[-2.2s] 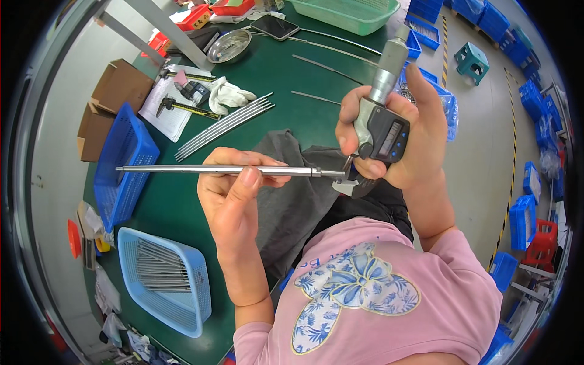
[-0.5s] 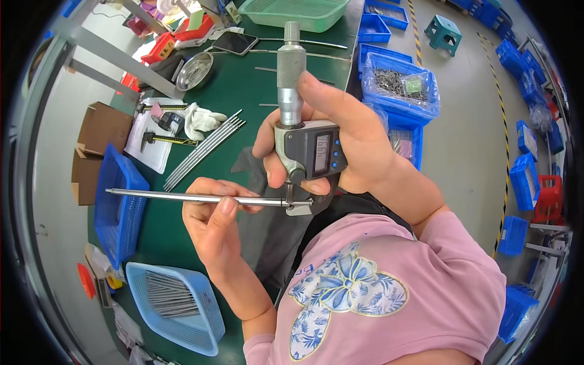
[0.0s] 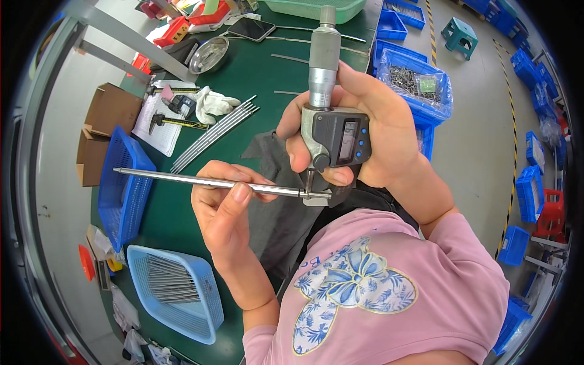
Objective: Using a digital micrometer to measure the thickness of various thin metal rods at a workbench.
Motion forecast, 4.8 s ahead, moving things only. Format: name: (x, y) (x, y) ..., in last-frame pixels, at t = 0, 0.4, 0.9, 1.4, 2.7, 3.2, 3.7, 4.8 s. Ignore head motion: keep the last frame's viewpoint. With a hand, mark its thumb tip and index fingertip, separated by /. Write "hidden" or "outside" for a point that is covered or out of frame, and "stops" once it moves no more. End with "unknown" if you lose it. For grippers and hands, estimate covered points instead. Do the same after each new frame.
right hand: (344, 61)/(294, 124) (342, 54)/(284, 130) (339, 65)/(289, 130) (340, 61)/(294, 128) (347, 61)/(287, 128) (344, 62)/(282, 138) (344, 66)/(292, 137) (349, 62)/(286, 132)

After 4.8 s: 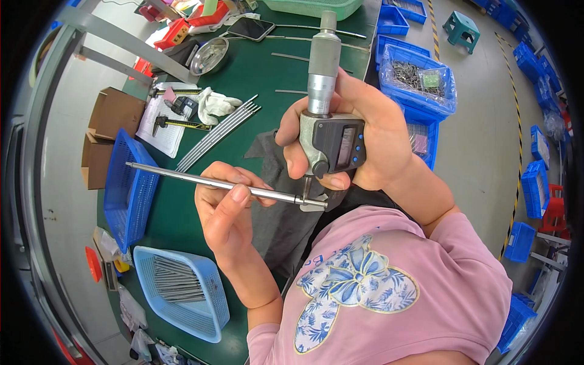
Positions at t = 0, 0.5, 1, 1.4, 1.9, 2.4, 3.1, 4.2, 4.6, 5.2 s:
digital micrometer: (328, 135) (327, 135) (327, 135) (328, 135) (316, 94) (330, 95) (332, 140) (329, 131) (330, 133) (326, 138)
thin steel rod: (226, 185) (228, 185) (226, 186) (227, 185) (249, 209) (268, 210) (223, 177) (224, 191) (227, 188) (229, 190)
left hand: (239, 191)/(243, 181) (240, 191)/(243, 181) (239, 192)/(244, 181) (239, 191)/(244, 180) (244, 214)/(254, 207) (248, 244)/(291, 223) (220, 170)/(239, 165) (234, 190)/(252, 185) (238, 186)/(253, 183) (234, 189)/(251, 186)
right hand: (344, 61)/(283, 134) (339, 61)/(287, 138) (345, 60)/(284, 135) (338, 64)/(292, 138) (306, 75)/(292, 92) (313, 87)/(311, 84) (320, 123)/(308, 124) (340, 60)/(290, 126) (337, 60)/(293, 135) (338, 61)/(287, 140)

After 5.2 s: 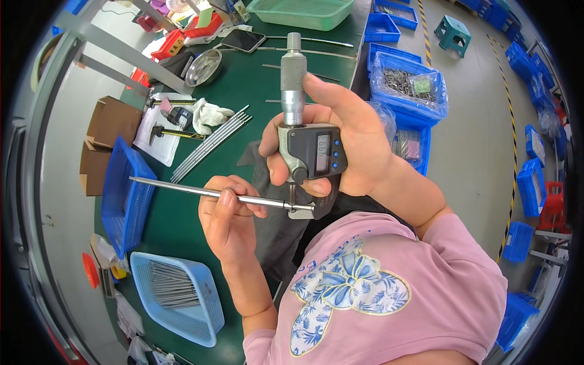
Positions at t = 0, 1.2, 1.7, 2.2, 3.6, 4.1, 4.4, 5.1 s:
digital micrometer: (306, 143) (305, 144) (307, 142) (303, 148) (418, 127) (385, 122) (388, 129) (382, 127)
thin steel rod: (220, 194) (222, 195) (222, 195) (220, 198) (137, 193) hidden hidden hidden
left hand: (224, 193)/(240, 190) (220, 194)/(238, 190) (222, 194)/(239, 190) (219, 197)/(236, 196) (126, 195)/(127, 195) (209, 151)/(217, 166) (214, 151)/(219, 164) (209, 153)/(211, 156)
right hand: (315, 72)/(271, 146) (312, 77)/(267, 147) (314, 78)/(271, 144) (316, 79)/(265, 150) (438, 98)/(406, 105) (399, 91)/(369, 105) (399, 101)/(372, 113) (400, 96)/(362, 110)

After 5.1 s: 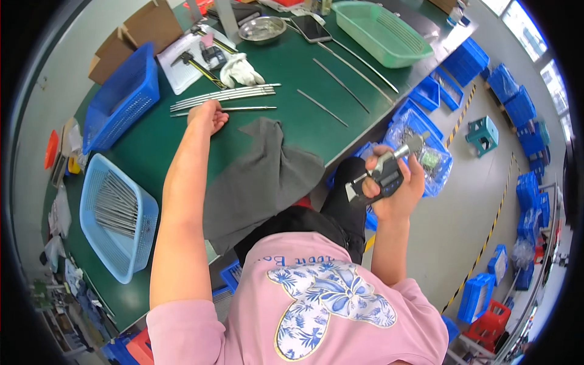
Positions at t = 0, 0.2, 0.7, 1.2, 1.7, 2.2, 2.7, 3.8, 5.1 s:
digital micrometer: (387, 171) (390, 167) (372, 147) (351, 155) (285, 155) (254, 167) (252, 163) (255, 169) (270, 179)
thin steel rod: (224, 109) (212, 112) (222, 121) (247, 134) (246, 124) stops
left hand: (218, 105)/(218, 109) (203, 106)/(206, 109) (205, 114)/(211, 117) (234, 138)/(237, 143) (212, 238)/(200, 233) (246, 193)/(240, 193) (246, 183)/(240, 178) (239, 212)/(232, 207) (245, 198)/(262, 203)
right hand: (416, 154)/(379, 147) (426, 147)/(384, 143) (418, 129)/(361, 120) (387, 133)/(338, 130) (299, 118)/(270, 141) (251, 133)/(235, 162) (258, 127)/(236, 150) (276, 127)/(237, 164) (339, 145)/(309, 134)

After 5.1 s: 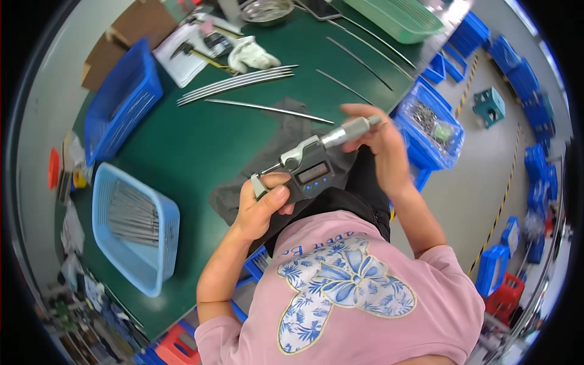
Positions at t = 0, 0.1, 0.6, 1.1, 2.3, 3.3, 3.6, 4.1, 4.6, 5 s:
digital micrometer: (310, 162) (322, 167) (328, 183) (335, 188) (333, 186) (332, 185) (334, 186) (325, 186) stops
left hand: (284, 185)/(299, 188) (295, 186)/(306, 195) (299, 194)/(297, 207) (310, 199)/(298, 214) (308, 197)/(302, 211) (307, 198)/(301, 209) (309, 199)/(299, 209) (299, 200)/(295, 208) (302, 200)/(302, 206) (300, 200)/(292, 209)
right hand: (383, 125)/(348, 113) (397, 148)/(386, 133) (386, 170)/(382, 162) (389, 178)/(387, 170) (389, 172)/(387, 172) (387, 173)/(385, 174) (391, 171)/(387, 175) (381, 181)/(374, 171) (328, 207)/(313, 192) (337, 196)/(327, 192)

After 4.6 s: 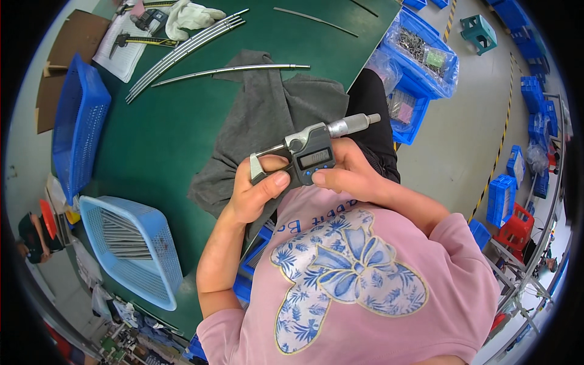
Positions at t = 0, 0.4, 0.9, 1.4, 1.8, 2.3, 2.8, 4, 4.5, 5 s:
left hand: (287, 178)/(289, 180) (284, 179)/(279, 187) (286, 176)/(280, 189) (284, 179)/(280, 186) (289, 178)/(286, 186) (285, 175)/(281, 186) (286, 180)/(282, 186) (286, 179)/(289, 182) (286, 179)/(282, 187) (280, 181)/(290, 180)
right hand: (319, 180)/(298, 163) (327, 162)/(315, 157) (360, 138)/(358, 117) (356, 134)/(346, 125) (320, 177)/(309, 162) (358, 138)/(355, 120) (354, 133)/(344, 130) (361, 134)/(355, 125) (319, 179)/(305, 155) (358, 127)/(351, 117)

